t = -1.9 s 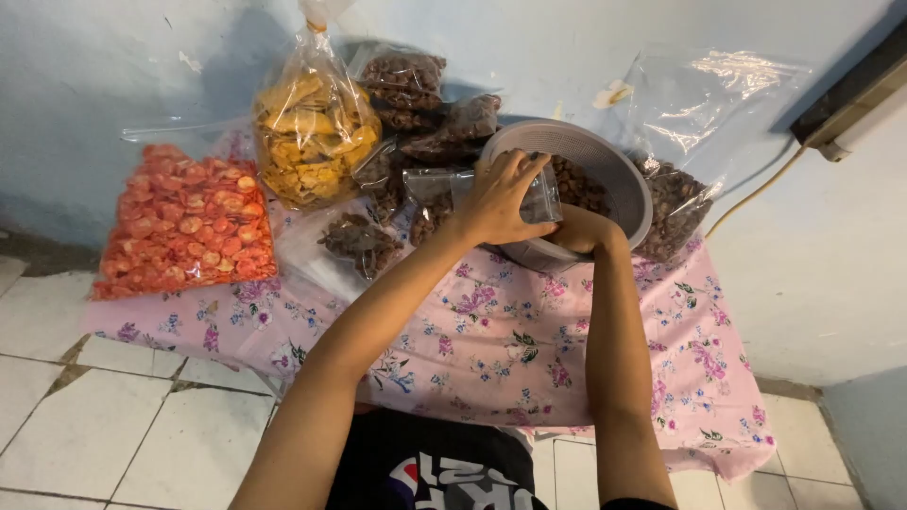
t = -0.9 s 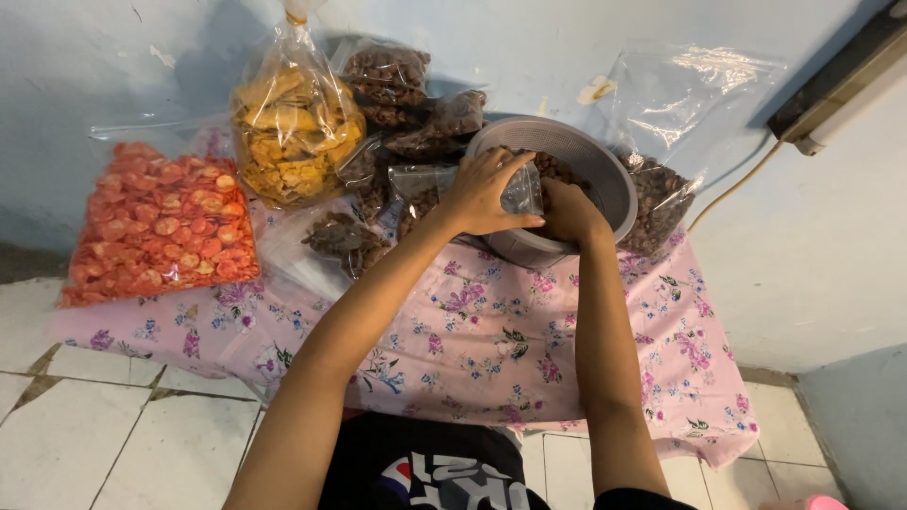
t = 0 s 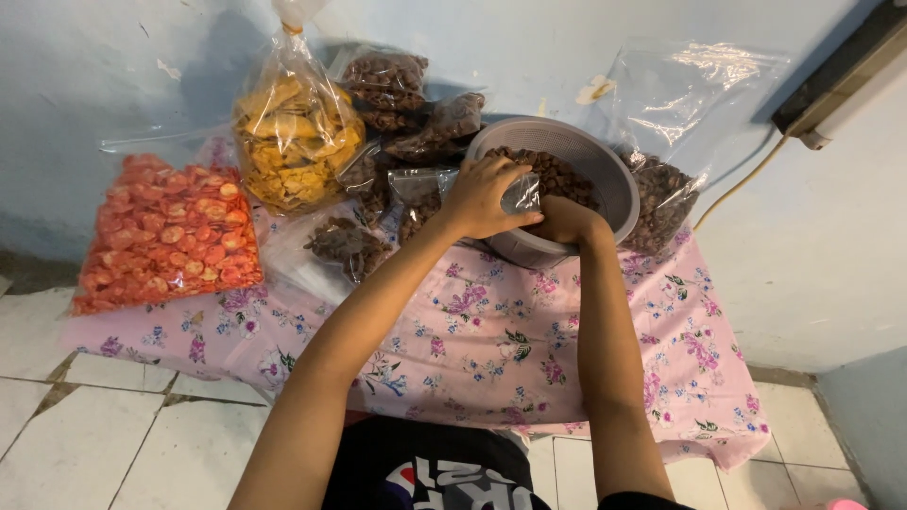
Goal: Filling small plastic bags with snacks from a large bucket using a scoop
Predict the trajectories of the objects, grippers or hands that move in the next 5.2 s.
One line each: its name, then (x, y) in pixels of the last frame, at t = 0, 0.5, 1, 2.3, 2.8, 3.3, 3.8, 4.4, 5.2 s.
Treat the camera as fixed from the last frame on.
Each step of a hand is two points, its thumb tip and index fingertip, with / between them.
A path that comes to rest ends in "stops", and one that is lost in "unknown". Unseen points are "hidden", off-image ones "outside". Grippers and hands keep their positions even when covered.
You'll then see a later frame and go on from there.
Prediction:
small clear zip bag: (505, 191) (506, 193) (515, 191) (523, 209) (534, 211) (551, 200) (543, 202) (505, 165) (502, 172)
left hand: (541, 218)/(529, 167) (537, 223)/(529, 171) (544, 208)/(541, 162) (538, 227)/(559, 163) (540, 226)/(570, 162) (520, 225)/(558, 151) (553, 236)/(575, 149) (523, 188)/(536, 124) (519, 194)/(534, 143)
right hand: (532, 232)/(542, 231) (528, 220)/(532, 212) (544, 185)/(550, 175) (530, 213)/(524, 196) (535, 227)/(530, 206) (560, 227)/(561, 189) (561, 205)/(546, 188) (556, 192)/(567, 180) (528, 242)/(525, 232)

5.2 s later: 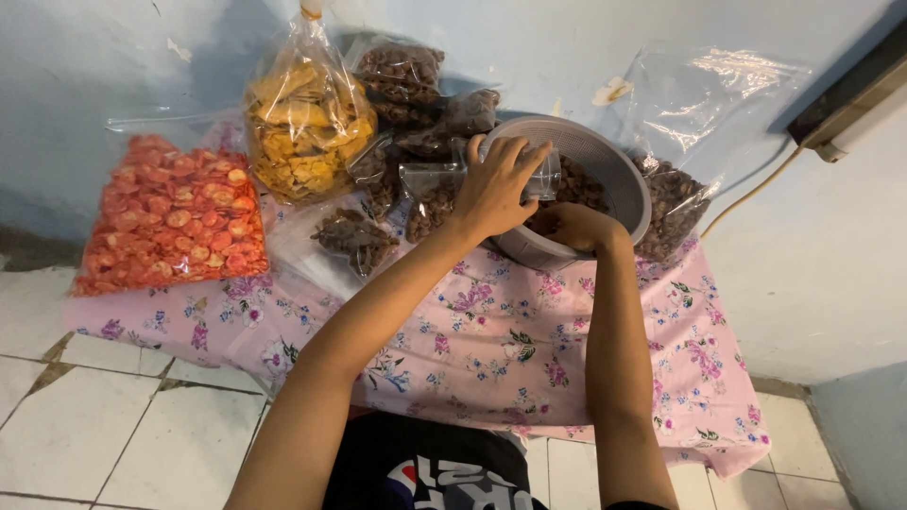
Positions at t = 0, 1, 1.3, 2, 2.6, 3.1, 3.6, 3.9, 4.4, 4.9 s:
right hand: (538, 242)/(534, 233) (533, 244)/(532, 237) (535, 241)/(533, 238) (532, 241)/(520, 232) (527, 242)/(521, 239) (528, 238)/(528, 235) (564, 181)/(573, 170) (560, 173)/(570, 157) (556, 166)/(557, 161) (551, 167)/(558, 161)

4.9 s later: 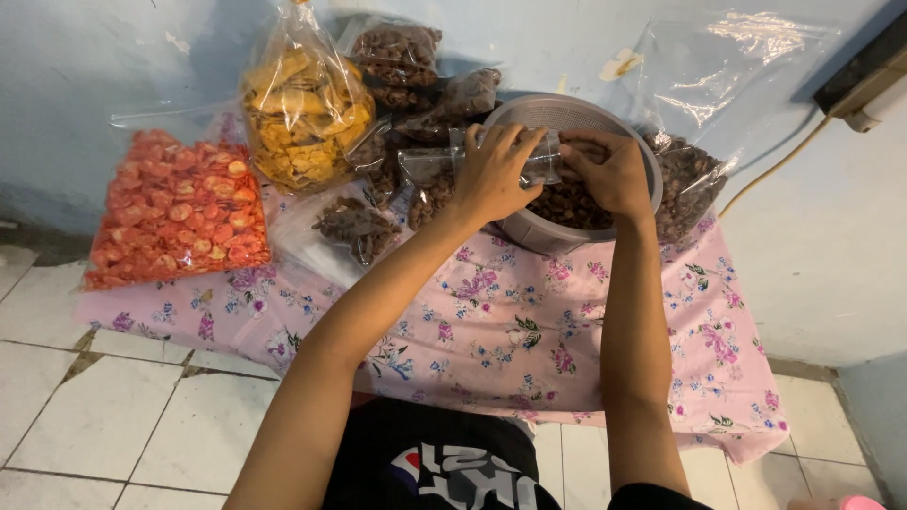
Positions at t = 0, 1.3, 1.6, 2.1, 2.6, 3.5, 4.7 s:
right hand: (553, 147)/(560, 140) (553, 155)/(557, 150) (545, 220)/(544, 210) (550, 226)/(543, 218) (547, 226)/(547, 210) (550, 225)/(547, 218) (573, 159)/(569, 139)

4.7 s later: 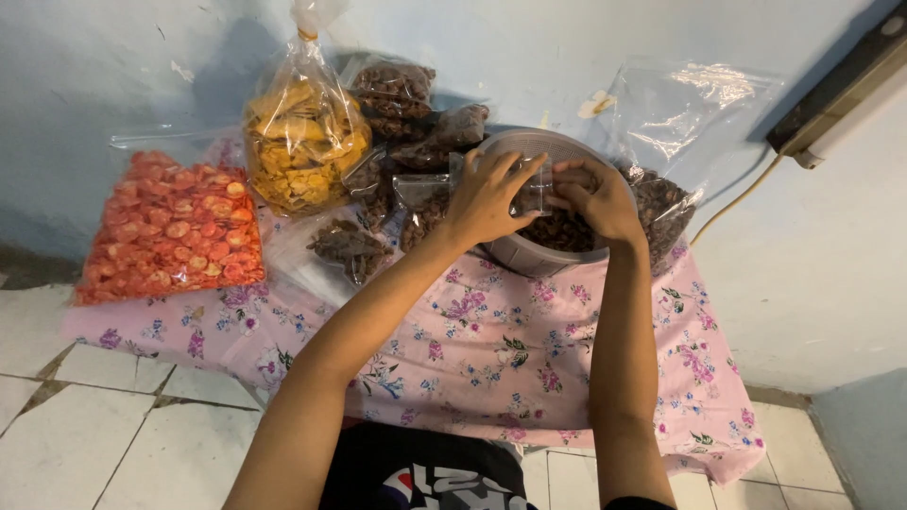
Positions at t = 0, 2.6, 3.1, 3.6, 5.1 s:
small clear zip bag: (512, 184) (525, 171) stops
right hand: (558, 185)/(553, 167) (564, 166)/(573, 170) (563, 165)/(572, 171) (565, 163)/(573, 167) (525, 247)/(529, 246)

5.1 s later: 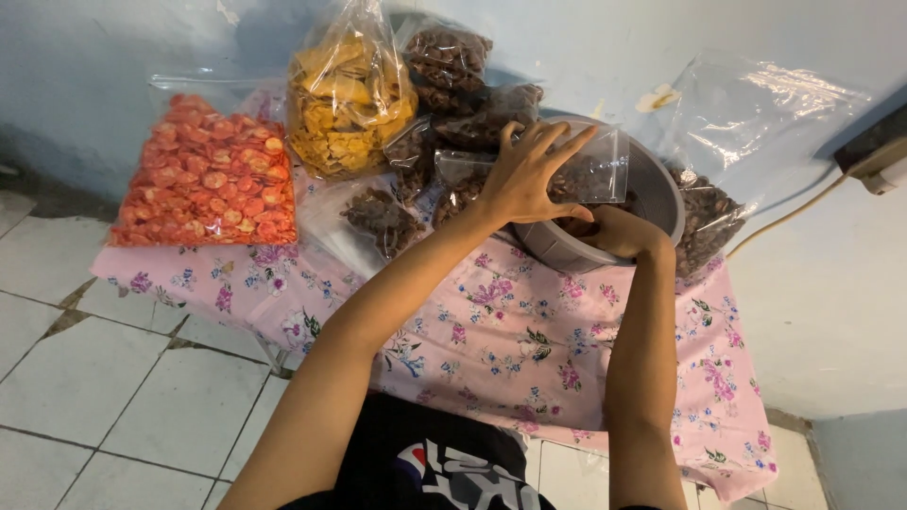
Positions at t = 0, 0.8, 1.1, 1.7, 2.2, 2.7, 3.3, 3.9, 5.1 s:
left hand: (595, 221)/(597, 128) (593, 206)/(602, 149) (593, 201)/(605, 151) (592, 196)/(604, 146) (583, 189)/(597, 132) (580, 189)/(595, 135) (583, 190)/(596, 137) (580, 187)/(590, 136) (580, 188)/(590, 144)
right hand: (566, 242)/(569, 241) (561, 240)/(562, 234) (566, 239)/(564, 234) (571, 239)/(560, 234) (603, 204)/(612, 189) (629, 155)/(638, 151) (625, 158)/(630, 145) (593, 206)/(591, 203) (577, 236)/(556, 231)

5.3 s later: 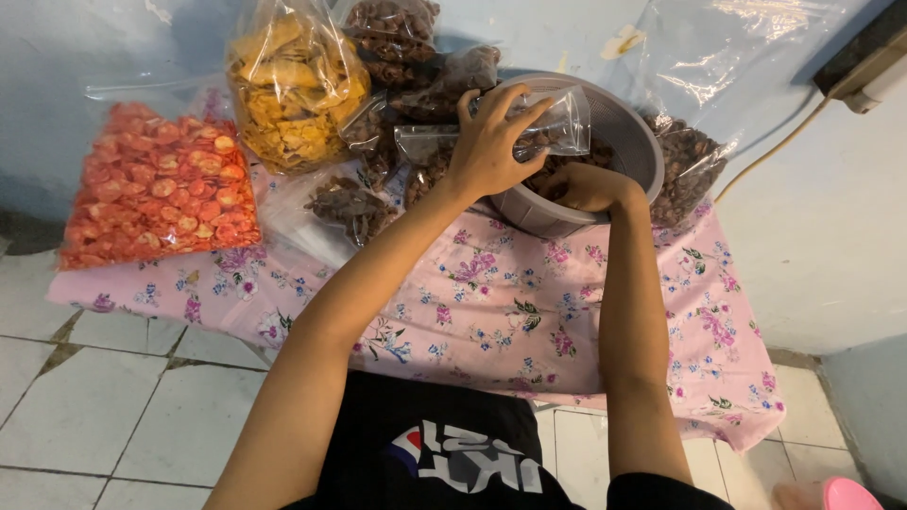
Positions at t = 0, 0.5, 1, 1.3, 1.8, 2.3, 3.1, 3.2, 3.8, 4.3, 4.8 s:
right hand: (554, 203)/(534, 205) (549, 185)/(545, 177) (574, 130)/(582, 131) (601, 102)/(603, 103) (606, 110)/(607, 94) (589, 117)/(602, 101) (558, 197)/(537, 188) (558, 197)/(537, 192) (560, 199)/(538, 200) (560, 200)/(531, 198) (549, 181)/(542, 177)

